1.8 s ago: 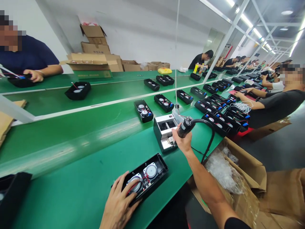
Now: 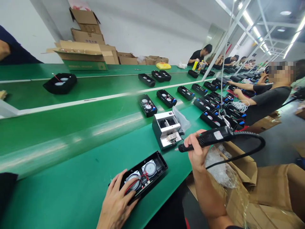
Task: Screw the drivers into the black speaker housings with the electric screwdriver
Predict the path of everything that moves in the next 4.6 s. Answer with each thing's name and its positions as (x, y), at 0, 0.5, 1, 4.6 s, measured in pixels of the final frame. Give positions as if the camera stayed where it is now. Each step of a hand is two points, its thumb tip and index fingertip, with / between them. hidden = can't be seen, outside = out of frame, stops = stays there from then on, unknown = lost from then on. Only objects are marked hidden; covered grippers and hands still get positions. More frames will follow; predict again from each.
black electric screwdriver: (204, 139) (182, 124) (185, 161) (199, 156)
left hand: (138, 191)/(135, 194) (138, 189)/(134, 194) (138, 190)/(136, 192) (138, 184)/(142, 181)
right hand: (191, 134)/(198, 132) (170, 131)/(175, 129) (168, 164)/(172, 156) (182, 147)/(183, 145)

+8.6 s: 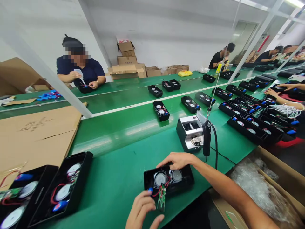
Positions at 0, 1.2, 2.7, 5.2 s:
black speaker housing with drivers: (169, 179) (171, 178) (170, 170) (169, 172)
left hand: (159, 217)/(155, 213) (162, 199)/(167, 189) (167, 184)/(158, 183) (169, 184)/(172, 181)
right hand: (171, 166)/(158, 169) (170, 192)/(171, 193) (168, 180)/(158, 175) unknown

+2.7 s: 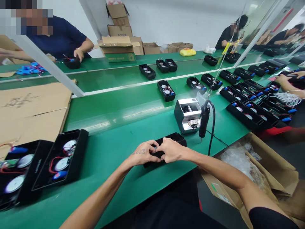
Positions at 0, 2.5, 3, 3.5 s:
left hand: (160, 160)/(152, 159) (163, 161)/(166, 158) (161, 159)/(166, 154) (159, 160)/(162, 160)

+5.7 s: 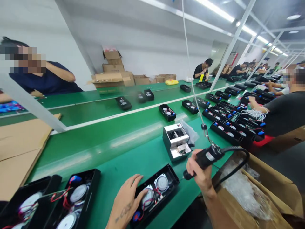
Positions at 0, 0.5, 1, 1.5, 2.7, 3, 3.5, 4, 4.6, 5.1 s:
black electric screwdriver: (203, 160) (190, 146) stops
black speaker housing with drivers: (153, 193) (137, 159) (124, 129) stops
black speaker housing with drivers: (76, 200) (76, 200) (76, 200) (66, 224) (130, 193) (129, 192) (136, 190) (138, 194) (135, 195) (144, 194)
right hand: (189, 159)/(191, 155) (187, 170)/(191, 164) (182, 175)/(183, 171) (154, 208)/(154, 187) (149, 195)/(143, 195) (146, 199)/(141, 202) (153, 202)/(152, 209) (154, 205)/(149, 205) (144, 198)/(137, 193) (185, 152)/(194, 142)

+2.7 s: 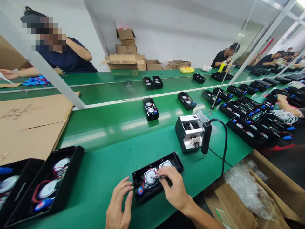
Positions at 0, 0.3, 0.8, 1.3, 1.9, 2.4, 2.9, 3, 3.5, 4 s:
black electric screwdriver: (206, 137) (206, 137) (206, 137) (206, 137) (206, 137) (206, 137) (221, 141) (228, 133) (213, 142) (188, 149)
black speaker housing with drivers: (157, 176) (153, 174) (156, 172) (157, 176) (157, 178) (163, 177) (168, 171) (171, 169) (170, 169) (167, 168)
left hand: (129, 192)/(133, 189) (141, 196)/(138, 191) (149, 189)/(152, 186) (151, 188)/(156, 182) (155, 179)/(151, 177) (151, 188)/(153, 187) (153, 185)/(152, 186) (153, 182)/(152, 184) (159, 184)/(156, 185) (158, 184)/(157, 183)
right hand: (162, 177)/(157, 176) (159, 180)/(154, 182) (164, 183)/(162, 189) (164, 186)/(159, 185) (156, 178)/(149, 173) (202, 143)/(213, 135) (210, 139)/(212, 137) (211, 130)/(215, 128) (195, 145)/(196, 136) (171, 156)/(174, 146)

